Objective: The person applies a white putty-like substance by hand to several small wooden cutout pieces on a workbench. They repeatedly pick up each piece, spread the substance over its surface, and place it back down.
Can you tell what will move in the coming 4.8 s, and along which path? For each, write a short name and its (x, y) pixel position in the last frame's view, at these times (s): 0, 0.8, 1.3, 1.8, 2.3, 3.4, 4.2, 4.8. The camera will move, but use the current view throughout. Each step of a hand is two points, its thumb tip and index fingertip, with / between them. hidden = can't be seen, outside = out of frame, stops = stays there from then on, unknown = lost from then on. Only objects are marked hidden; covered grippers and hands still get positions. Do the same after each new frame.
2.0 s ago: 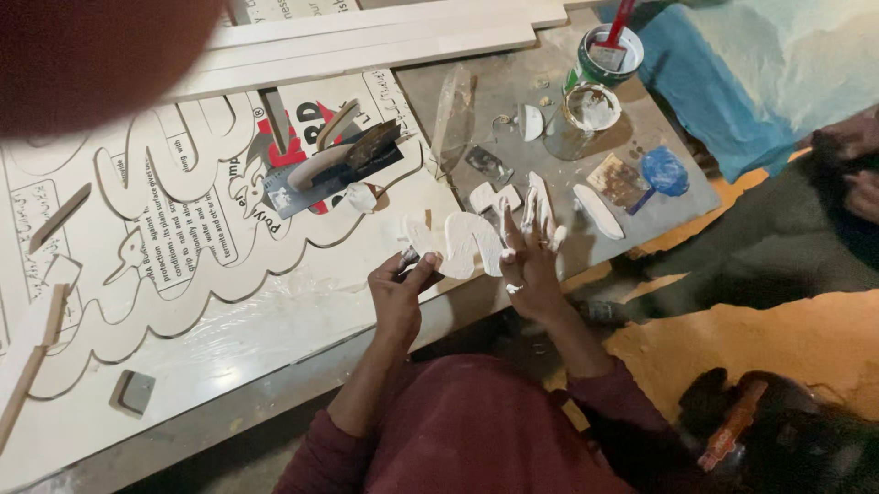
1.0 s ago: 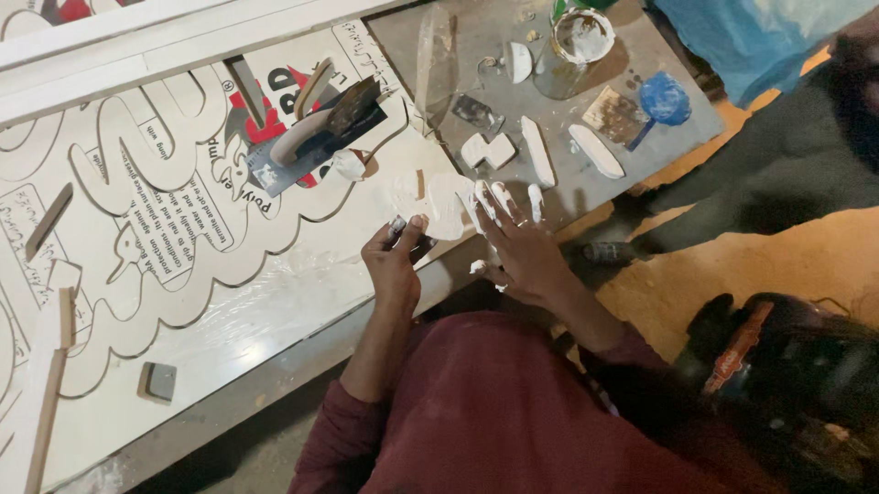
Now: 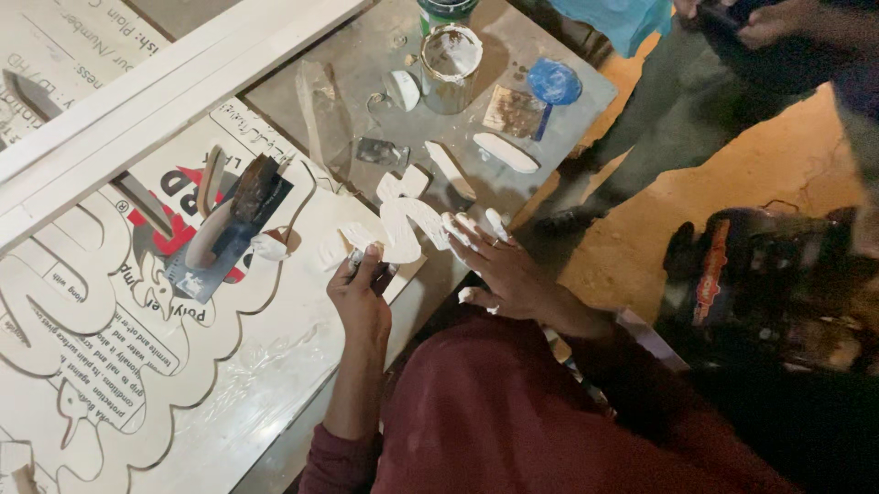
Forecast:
white-coated S-shaped wooden cutout: (398, 228) (380, 188) (394, 206) (402, 197) (425, 151) (406, 172) (395, 187) (402, 175)
left hand: (371, 249)/(372, 247) (368, 220)/(372, 223) (388, 238)/(391, 240) (397, 228)/(399, 230) (406, 174)/(410, 174) (381, 192)/(382, 200) (366, 202)/(367, 206) (370, 191)/(374, 192)
right hand: (459, 294)/(450, 229) (460, 53)/(459, 55) (465, 50)/(459, 59) (467, 24)/(449, 24) (485, 100)/(480, 96) (434, 255)/(414, 212) (472, 214)/(438, 160) (494, 214)/(445, 162)

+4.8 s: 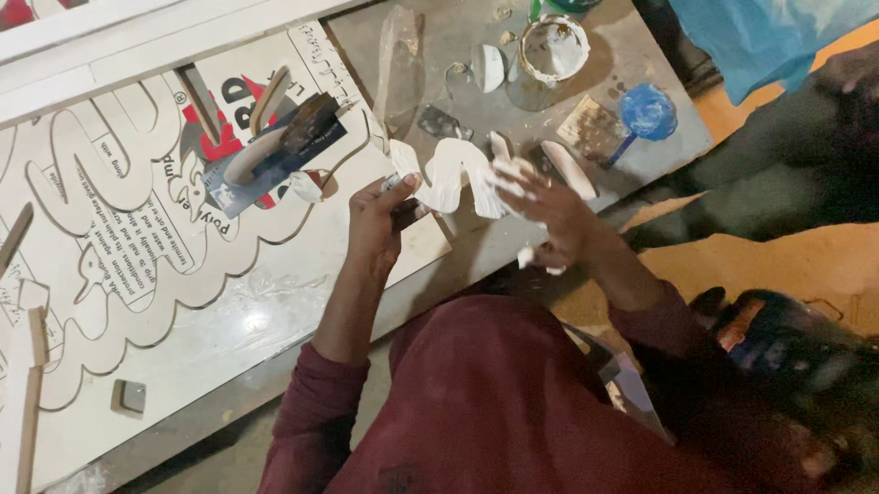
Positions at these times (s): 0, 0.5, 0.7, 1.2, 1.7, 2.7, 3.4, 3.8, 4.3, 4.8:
white-coated S-shaped wooden cutout: (446, 174) (459, 188) (476, 196) (454, 162) (464, 192) (466, 180) (466, 189) (466, 205) (478, 195) (490, 191)
left hand: (410, 181)/(414, 182) (424, 183)/(426, 190) (440, 190)/(445, 190) (418, 168)/(420, 168) (433, 194)/(436, 192) (434, 202)/(429, 184) (439, 210)/(433, 189) (442, 206)/(432, 214) (453, 206)/(465, 203) (467, 197)/(477, 194)
right hand: (522, 254)/(493, 182) (549, 265)/(527, 187) (538, 254)/(503, 179) (536, 295)/(509, 209) (683, 200)/(579, 147) (586, 206)/(560, 143) (535, 265)/(523, 190) (649, 218)/(573, 183) (590, 275)/(545, 202) (553, 217)/(543, 180)

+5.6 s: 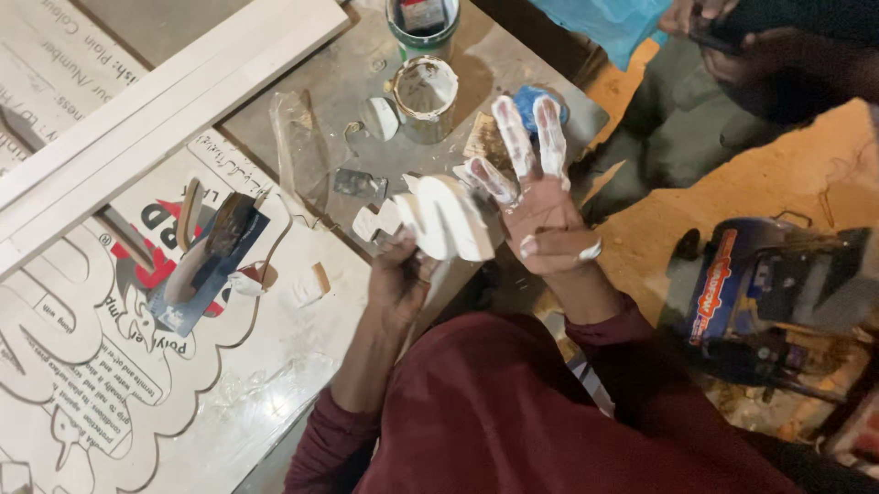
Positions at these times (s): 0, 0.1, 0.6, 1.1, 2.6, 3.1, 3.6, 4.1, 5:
white-coated S-shaped wooden cutout: (438, 220) (454, 224) (424, 230) (391, 226) (371, 261) (399, 257) (395, 256) (400, 252) (379, 246)
left hand: (412, 234)/(422, 223) (425, 234)/(432, 230) (399, 245)/(407, 234) (373, 251)/(380, 239) (348, 267)/(369, 244) (378, 263)/(385, 258) (373, 261)/(379, 255) (376, 259)/(383, 247) (362, 276)/(353, 264)
right hand: (526, 245)/(545, 105) (535, 249)/(523, 100) (472, 230)/(449, 178) (489, 254)/(486, 131) (423, 310)/(377, 236) (446, 320)/(366, 281) (444, 345)/(377, 267) (605, 185)/(514, 164) (431, 265)/(444, 204)

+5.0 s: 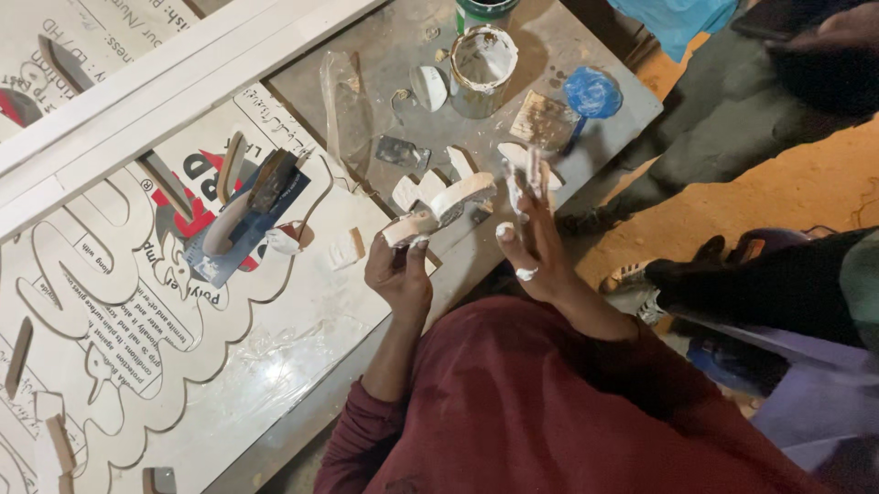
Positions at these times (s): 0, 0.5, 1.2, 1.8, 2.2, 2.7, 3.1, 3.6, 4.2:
white-coated S-shaped wooden cutout: (439, 209) (444, 213) (440, 212) (392, 232) (374, 254) (366, 268) (383, 251) (385, 264) (405, 235)
left hand: (419, 236)/(412, 224) (427, 240)/(415, 224) (414, 246)/(404, 232) (367, 265)/(362, 254) (355, 278)/(361, 262) (349, 283)/(360, 265) (361, 273)/(367, 260) (361, 277)/(376, 263) (386, 254)/(399, 237)
right hand: (498, 229)/(512, 170) (455, 284)/(456, 200) (456, 299)/(448, 221) (467, 272)/(454, 225) (515, 215)/(466, 221) (455, 324)/(405, 266) (435, 408)/(376, 330) (465, 407)/(394, 338) (508, 306)/(439, 227)

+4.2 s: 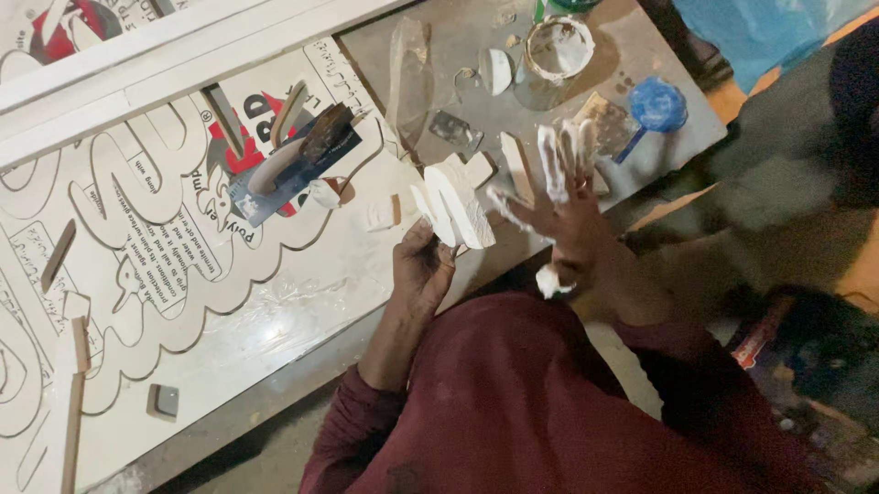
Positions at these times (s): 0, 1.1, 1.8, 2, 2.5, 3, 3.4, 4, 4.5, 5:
white-coated S-shaped wooden cutout: (449, 207) (462, 211) (430, 251) (431, 250) (454, 195) (498, 184) (461, 186) (439, 197) (401, 204) (395, 262)
left hand: (427, 222)/(442, 208) (444, 232)/(446, 223) (421, 273)/(422, 260) (426, 265)/(428, 251) (443, 229)/(446, 235) (479, 211)/(475, 204) (457, 216)/(449, 211) (430, 224)/(424, 221) (379, 235)/(383, 241) (364, 274)/(369, 275)
right hand: (551, 285)/(495, 197) (592, 100)/(584, 68) (558, 55)/(537, 47) (563, 51)/(541, 44) (604, 3)/outside (581, 132)/(559, 119) (583, 160)/(569, 128) (544, 201)/(531, 156) (475, 255)/(465, 196) (477, 268)/(447, 208)

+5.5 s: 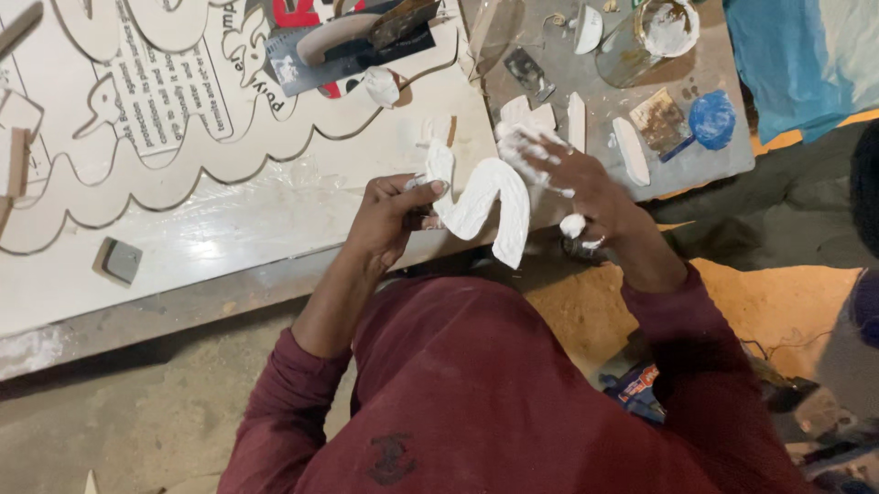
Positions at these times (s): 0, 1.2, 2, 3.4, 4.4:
white-coated S-shaped wooden cutout: (477, 204) (425, 215) (452, 166) (472, 176) (498, 138)
left hand: (439, 186)/(443, 189) (398, 192)/(423, 185) (434, 176)/(431, 155) (462, 188)/(451, 179) (473, 174)/(464, 145)
right hand: (585, 239)/(535, 179) (567, 275)/(515, 187) (471, 239)/(470, 166) (480, 234)/(484, 184) (499, 231)/(520, 171)

